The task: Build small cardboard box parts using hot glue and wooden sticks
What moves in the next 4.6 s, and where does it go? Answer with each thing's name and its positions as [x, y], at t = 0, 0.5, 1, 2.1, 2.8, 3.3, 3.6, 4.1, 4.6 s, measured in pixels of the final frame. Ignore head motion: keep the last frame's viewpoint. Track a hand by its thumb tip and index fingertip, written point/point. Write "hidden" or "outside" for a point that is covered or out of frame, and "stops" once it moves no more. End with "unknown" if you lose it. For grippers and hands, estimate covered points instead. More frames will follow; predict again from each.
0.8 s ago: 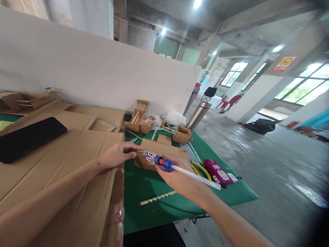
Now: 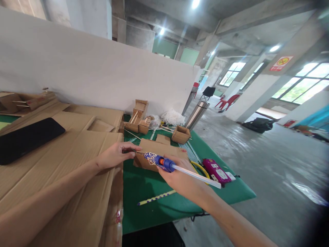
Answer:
blue patterned hot glue gun: [161, 163] [164, 163] [166, 164] [174, 166] [177, 167] [180, 167] [182, 168] [185, 170] [190, 170]
right hand: [160, 164]/[164, 170] [162, 165]/[163, 169] [164, 166]/[166, 172] [171, 167]/[171, 174] [175, 169]/[178, 177] [179, 171]/[175, 174] [180, 171]/[177, 173] [184, 171]/[183, 176] [188, 173]/[190, 180]

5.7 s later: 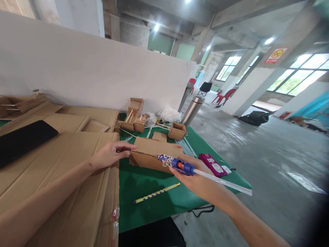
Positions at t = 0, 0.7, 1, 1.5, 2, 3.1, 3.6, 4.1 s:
blue patterned hot glue gun: [178, 165] [174, 164] [174, 165] [175, 165] [178, 166] [188, 168] [192, 168] [196, 169]
right hand: [173, 166]/[175, 171] [169, 166]/[170, 170] [169, 166]/[169, 168] [172, 167]/[171, 171] [176, 167]/[174, 170] [185, 170]/[183, 172] [190, 172]/[188, 175] [193, 171]/[193, 177]

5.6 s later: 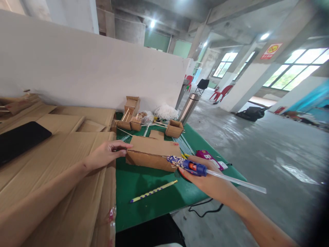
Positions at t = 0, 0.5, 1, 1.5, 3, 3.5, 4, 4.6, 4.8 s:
blue patterned hot glue gun: [189, 166] [191, 166] [195, 167] [198, 168] [209, 170] [212, 171] [215, 172] [212, 173] [211, 174]
right hand: [183, 167]/[183, 169] [185, 167]/[184, 168] [185, 167]/[185, 168] [190, 168]/[191, 172] [203, 171]/[200, 174] [204, 171]/[203, 172] [207, 174]/[207, 170] unknown

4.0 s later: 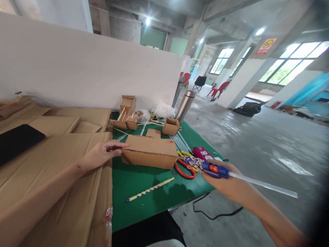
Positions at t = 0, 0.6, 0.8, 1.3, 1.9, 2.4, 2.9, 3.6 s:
blue patterned hot glue gun: [210, 168] [206, 169] [205, 170] [196, 169] [196, 168] [198, 168] [204, 170] [210, 170]

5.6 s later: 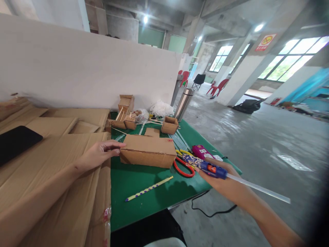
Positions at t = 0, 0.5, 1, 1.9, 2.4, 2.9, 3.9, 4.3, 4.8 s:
blue patterned hot glue gun: [208, 168] [206, 165] [206, 148] [203, 136] [201, 133] stops
right hand: [199, 167]/[200, 168] [196, 166]/[197, 166] [201, 153]/[202, 158] unknown

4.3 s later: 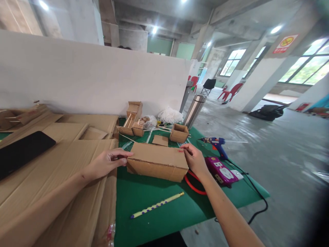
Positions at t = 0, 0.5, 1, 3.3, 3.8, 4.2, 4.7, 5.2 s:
yellow and blue pencil: [158, 205] [158, 205] [158, 205] [158, 205] [158, 205] [155, 208] [144, 181] [147, 182]
right hand: [181, 148]/[180, 150] [180, 148]/[179, 151] [185, 145]/[184, 147] [229, 227]/[237, 240] [192, 167]/[188, 170] [155, 208]/[153, 213] [139, 177]/[133, 185] [147, 185]/[140, 183]

